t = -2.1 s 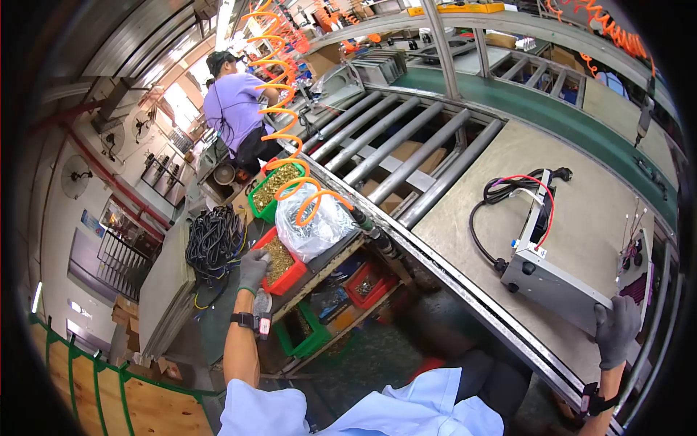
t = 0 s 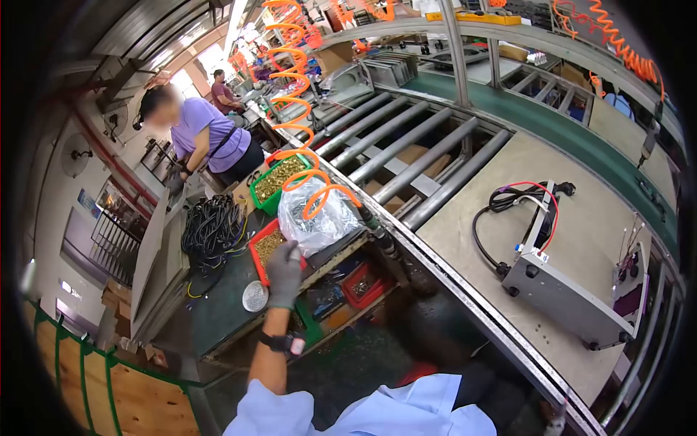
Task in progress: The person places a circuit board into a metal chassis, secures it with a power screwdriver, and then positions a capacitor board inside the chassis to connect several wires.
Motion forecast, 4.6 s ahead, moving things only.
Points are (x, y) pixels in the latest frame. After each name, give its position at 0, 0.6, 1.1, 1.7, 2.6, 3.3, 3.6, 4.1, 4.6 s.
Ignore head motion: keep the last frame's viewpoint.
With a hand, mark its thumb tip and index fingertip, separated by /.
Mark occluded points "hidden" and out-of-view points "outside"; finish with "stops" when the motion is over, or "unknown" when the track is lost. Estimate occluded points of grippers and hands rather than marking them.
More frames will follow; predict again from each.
silver power screwdriver: (556, 423) (555, 397) (547, 401) (504, 387) (460, 356) (471, 351) (473, 354) (480, 357) (487, 360)
left hand: (290, 250)/(289, 242) (522, 336)/(527, 329) (546, 337)/(548, 334) (505, 329)/(503, 336) (440, 299)/(441, 307) (322, 218)/(317, 216) (323, 211)/(317, 210) (293, 205)/(286, 200) (316, 208)/(304, 198)
right hand: outside/(548, 432) (528, 423)/(534, 420) (523, 423)/(533, 419) (488, 417)/(504, 403) (453, 388)/(463, 372) (457, 382)/(472, 370) (460, 383)/(475, 371) (467, 386)/(483, 374) (472, 388)/(488, 375)

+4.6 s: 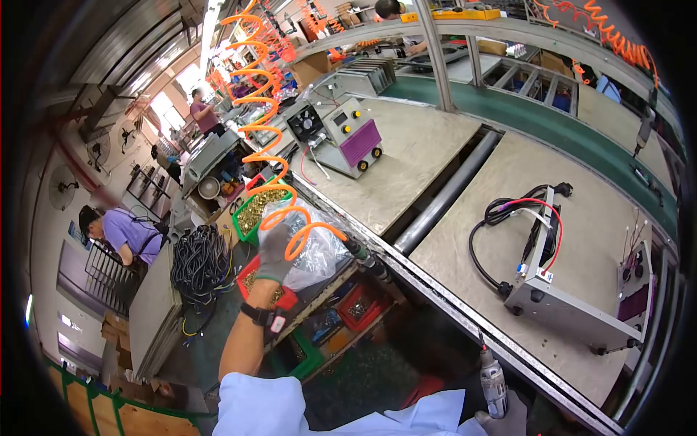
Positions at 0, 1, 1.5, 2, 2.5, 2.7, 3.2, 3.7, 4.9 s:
silver power screwdriver: (493, 386) (507, 392) (517, 395) (533, 402) (567, 415) (570, 418) (576, 404) (572, 395) (576, 401)
left hand: (301, 241)/(287, 230) (297, 242)/(298, 238) (292, 247)/(290, 243) (429, 335)/(433, 334) (577, 362)/(580, 354) (579, 358)/(581, 349) (622, 317)/(620, 313) (618, 307)/(610, 310) (624, 316)/(622, 307)
right hand: (480, 415)/(496, 400) (493, 421)/(509, 400) (502, 423)/(521, 401) (513, 430)/(531, 415) outside/(556, 431) outside/(560, 430) (554, 429)/(565, 419) (547, 420)/(555, 414) (555, 420)/(555, 419)

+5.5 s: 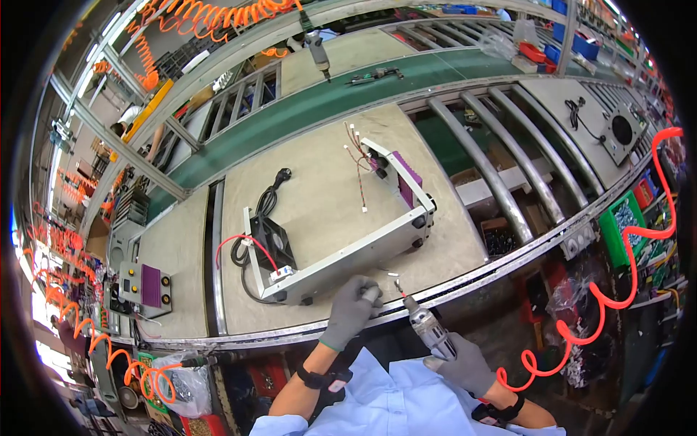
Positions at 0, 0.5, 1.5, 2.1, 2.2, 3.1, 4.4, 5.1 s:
silver power screwdriver: (429, 329) (424, 333) (427, 332) (428, 315) (427, 314) (411, 309) stops
metal chassis with purple panel: (348, 251) (348, 251) (348, 251) (348, 251) (348, 251) (348, 251) (362, 267) (361, 262)
left hand: (377, 286)/(377, 287) (378, 281)/(383, 291) (392, 279)/(396, 293) (382, 282)/(383, 278) (379, 283)/(380, 280) (360, 229)/(359, 232) (378, 253)/(372, 259) (367, 260)/(375, 257)
right hand: (426, 362)/(438, 346) (425, 367)/(434, 347) (430, 361)/(435, 354) (426, 344)/(433, 337) (424, 345)/(431, 337) (408, 336)/(418, 330) (403, 331)/(411, 327) (407, 336)/(417, 332)

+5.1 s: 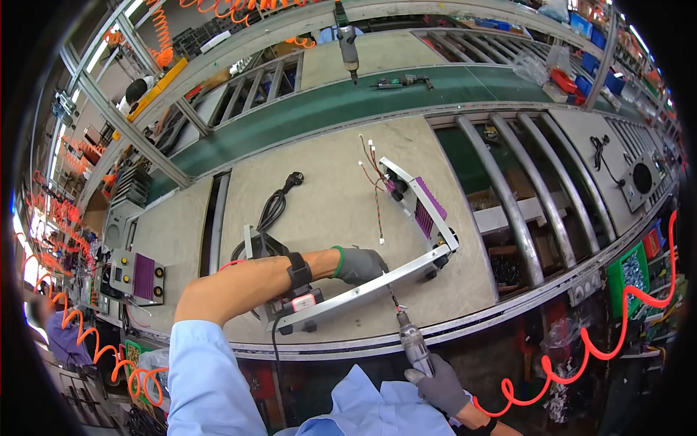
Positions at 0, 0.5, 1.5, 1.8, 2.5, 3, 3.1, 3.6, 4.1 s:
silver power screwdriver: (414, 346) (415, 343) (415, 344) (414, 344) (413, 342) (410, 342) (412, 343) (426, 329) (435, 354)
metal chassis with purple panel: (368, 288) (368, 288) (371, 292) (370, 292) (370, 294) (366, 291) (365, 288) (360, 279) (359, 275)
left hand: (375, 287)/(383, 284) (380, 284)/(384, 283) (383, 283)/(381, 284) (385, 281)/(380, 285) (384, 283)/(380, 285) (384, 283)/(380, 284) (383, 271)/(376, 275) (347, 301)/(342, 286) (359, 324)/(358, 319)
right hand: (407, 374)/(416, 368) (408, 371)/(416, 367) (413, 372)/(419, 371) (413, 369)/(416, 370) (409, 367)/(418, 360) (405, 369)/(414, 362) (407, 370)/(416, 363) (419, 361)/(428, 356) (427, 384)/(436, 377)

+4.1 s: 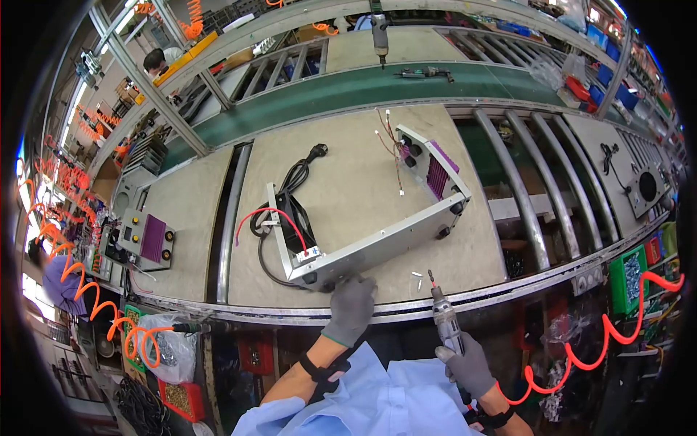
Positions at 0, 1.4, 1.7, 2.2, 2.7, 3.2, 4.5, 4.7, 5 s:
silver power screwdriver: (446, 322) (441, 345) (443, 343) (457, 327) (398, 325) (383, 321) (410, 326) (438, 327) (443, 331)
small metal standoff: (417, 274) (417, 274) (417, 274) (382, 266) (331, 255) (339, 243) hidden hidden hidden
left hand: (373, 289)/(373, 284) (414, 292)/(415, 299) (420, 290)/(419, 300) (417, 277)/(421, 269) (333, 254)/(336, 256) (342, 243)/(338, 247) (364, 244)/(364, 235) (380, 282)/(378, 277) (380, 285)/(380, 280)
right hand: (438, 351)/(446, 346) (439, 377)/(444, 365) (440, 375)/(450, 359) (449, 360)/(455, 354) (395, 357)/(404, 343) (378, 355)/(389, 347) (405, 357)/(412, 349) (430, 357)/(436, 350) (436, 361)/(442, 351)

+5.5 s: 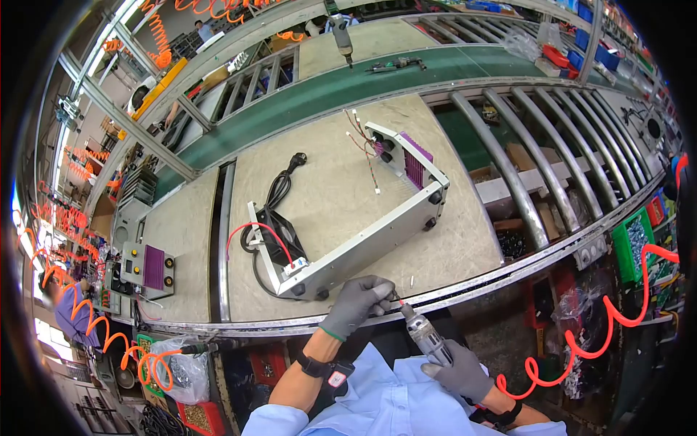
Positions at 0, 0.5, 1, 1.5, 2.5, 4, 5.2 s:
silver power screwdriver: (426, 336) (433, 338) (443, 323) (420, 326) (382, 322) stops
small metal standoff: (413, 280) (413, 280) (411, 279) (361, 291) hidden hidden hidden
left hand: (388, 286)/(393, 290) (402, 290)/(403, 297) (411, 281)/(408, 277) (363, 294)/(367, 287) (346, 262)/(343, 262) (334, 269)/(334, 267) (339, 263)/(334, 261)
right hand: (423, 369)/(436, 350) (433, 368)/(438, 361) (440, 353)/(446, 343) (416, 353)/(424, 343) (381, 348)/(389, 341) stops

